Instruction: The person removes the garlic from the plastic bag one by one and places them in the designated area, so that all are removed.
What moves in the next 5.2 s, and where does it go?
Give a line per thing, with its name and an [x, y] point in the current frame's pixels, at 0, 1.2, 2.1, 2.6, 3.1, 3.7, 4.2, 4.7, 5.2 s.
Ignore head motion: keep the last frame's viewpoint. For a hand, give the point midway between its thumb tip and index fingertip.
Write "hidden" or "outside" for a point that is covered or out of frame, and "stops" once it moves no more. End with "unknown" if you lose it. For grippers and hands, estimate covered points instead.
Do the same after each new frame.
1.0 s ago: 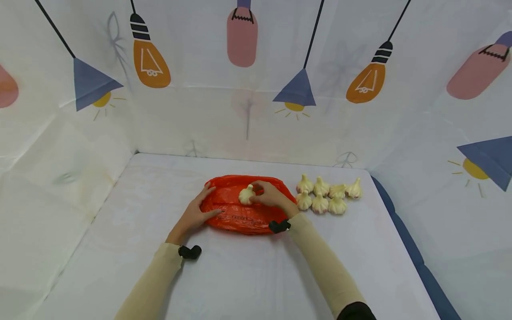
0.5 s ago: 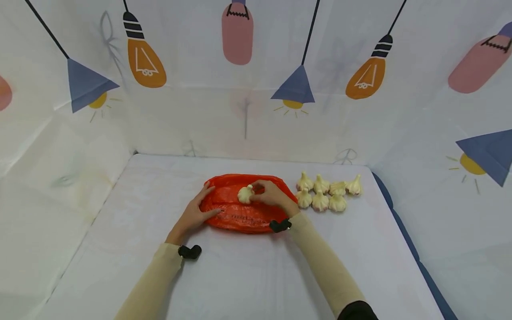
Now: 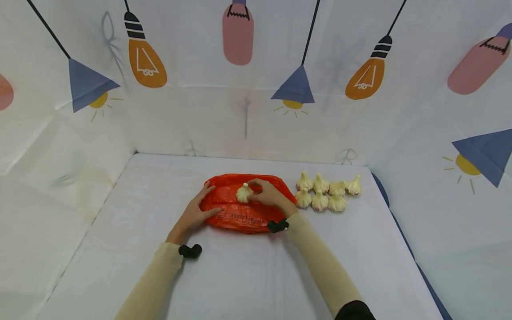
white garlic bulb: [244, 194] [242, 194] [243, 195] [245, 193] [246, 190] [258, 186] [275, 187] [293, 189] [309, 190]
right hand: [247, 192] [245, 194] [243, 195] [246, 193] [248, 190] [261, 187] [279, 189] [298, 192] [316, 194]

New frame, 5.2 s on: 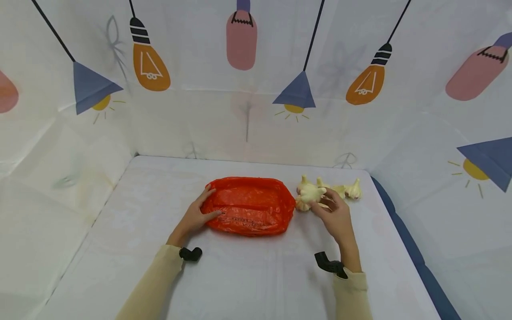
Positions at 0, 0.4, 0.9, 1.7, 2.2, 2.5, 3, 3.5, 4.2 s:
white garlic bulb: [310, 194] [325, 197] [336, 202] [346, 203] [354, 205] [357, 205] stops
right hand: [316, 197] [331, 201] [343, 204] [354, 207] [362, 208] [366, 209] stops

